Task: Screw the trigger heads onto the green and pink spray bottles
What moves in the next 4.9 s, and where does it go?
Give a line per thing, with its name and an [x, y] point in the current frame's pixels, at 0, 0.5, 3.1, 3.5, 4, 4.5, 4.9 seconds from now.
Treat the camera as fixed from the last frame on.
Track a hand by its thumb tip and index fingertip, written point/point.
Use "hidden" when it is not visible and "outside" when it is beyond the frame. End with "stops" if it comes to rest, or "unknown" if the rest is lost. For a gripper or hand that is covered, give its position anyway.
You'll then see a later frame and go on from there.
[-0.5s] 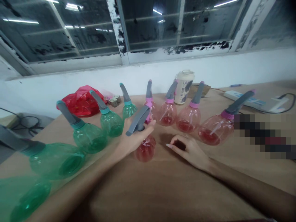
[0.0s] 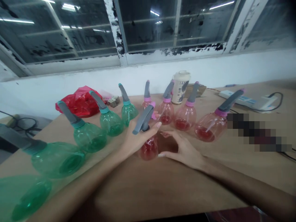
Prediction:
pink spray bottle: [148, 142] [187, 152] [247, 145] stops
green spray bottle: [20, 196] [20, 196] [169, 151] [167, 147] [166, 146] [165, 146] [166, 144]
left hand: [159, 124]/[156, 119] [196, 159]/[179, 120] unknown
right hand: [161, 155]/[162, 135] [178, 170]/[182, 143] [161, 149]/[164, 121] [164, 135]/[159, 126] [162, 136]/[153, 124] [155, 129]/[156, 128] [157, 129]/[156, 123]

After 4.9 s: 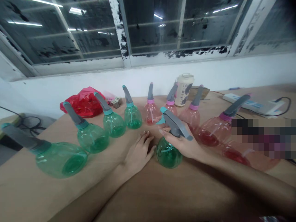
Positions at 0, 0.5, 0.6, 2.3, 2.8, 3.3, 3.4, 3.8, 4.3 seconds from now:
right hand: [161, 132]/[159, 126] [162, 133]/[159, 132] [161, 134]/[159, 132] [162, 132]/[157, 123] [161, 132]/[163, 131] [161, 129]/[163, 133] [162, 129]/[163, 133] [161, 129]/[163, 136] [159, 132]/[161, 126]

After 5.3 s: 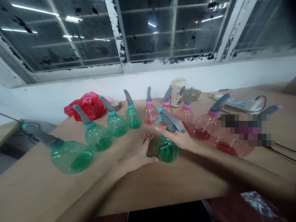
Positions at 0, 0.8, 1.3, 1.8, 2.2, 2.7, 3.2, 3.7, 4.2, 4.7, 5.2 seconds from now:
green spray bottle: [168, 144] [147, 151] [147, 156] [143, 162] [61, 204] [43, 192] [44, 191] [41, 194] [37, 191] stops
green spray bottle: [69, 155] [69, 155] [69, 155] [69, 155] [69, 155] [69, 155] [72, 161] [111, 167] [159, 150] [173, 145] [168, 144]
left hand: [157, 157]/[155, 135] [149, 168]/[139, 149] [156, 174]/[141, 149] [150, 179]/[135, 155] outside/[49, 204] [41, 215]/[26, 193] [41, 215]/[32, 194] [29, 219]/[9, 195] [131, 197]/[121, 162] unknown
right hand: [157, 129]/[155, 121] [132, 138]/[129, 130] [129, 147]/[127, 137] [126, 165]/[122, 132] [124, 189]/[118, 154] [72, 163]/[76, 146] [43, 161]/[58, 149] [96, 169]/[102, 155] [157, 146]/[156, 133] [161, 132]/[160, 124] [156, 129]/[155, 124]

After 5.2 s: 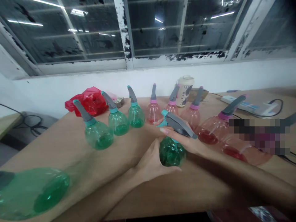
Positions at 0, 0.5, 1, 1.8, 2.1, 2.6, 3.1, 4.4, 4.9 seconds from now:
right hand: [162, 131]/[161, 126] [162, 128]/[159, 122] [162, 132]/[157, 123] [163, 128]/[169, 136] [164, 129]/[160, 122] [164, 131]/[162, 128] [164, 132]/[159, 124] [165, 133]/[161, 127] unknown

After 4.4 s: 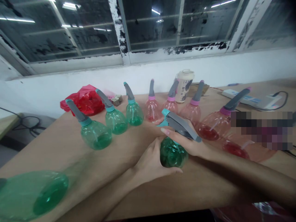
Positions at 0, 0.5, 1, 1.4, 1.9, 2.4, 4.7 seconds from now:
green spray bottle: [174, 148] [174, 148] [175, 148] [175, 149] [175, 149] [176, 149] [71, 164]
left hand: [182, 174]/[170, 135] [183, 174]/[171, 135] [184, 176]/[171, 136] [183, 176]/[171, 136] [184, 176]/[172, 136] [185, 177]/[172, 137] outside

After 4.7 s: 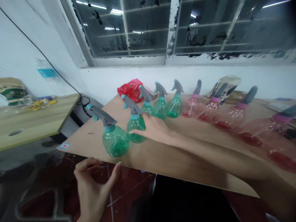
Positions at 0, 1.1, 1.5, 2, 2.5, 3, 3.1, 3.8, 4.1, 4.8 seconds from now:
green spray bottle: [137, 126] [131, 123] stops
green spray bottle: [148, 110] [148, 110] [147, 113] [189, 129] [213, 127] [203, 122] [203, 122] [204, 124] stops
left hand: [120, 164]/[99, 158] [125, 178]/[112, 172] [144, 187]/[141, 180] unknown
right hand: [131, 131]/[140, 116] [150, 113]/[153, 106] [145, 111]/[148, 103] [193, 132]/[191, 120] [222, 125]/[220, 110] [203, 104]/[202, 97] [202, 104]/[201, 97] [204, 104]/[205, 103] [205, 104]/[204, 102] [205, 106]/[202, 102]

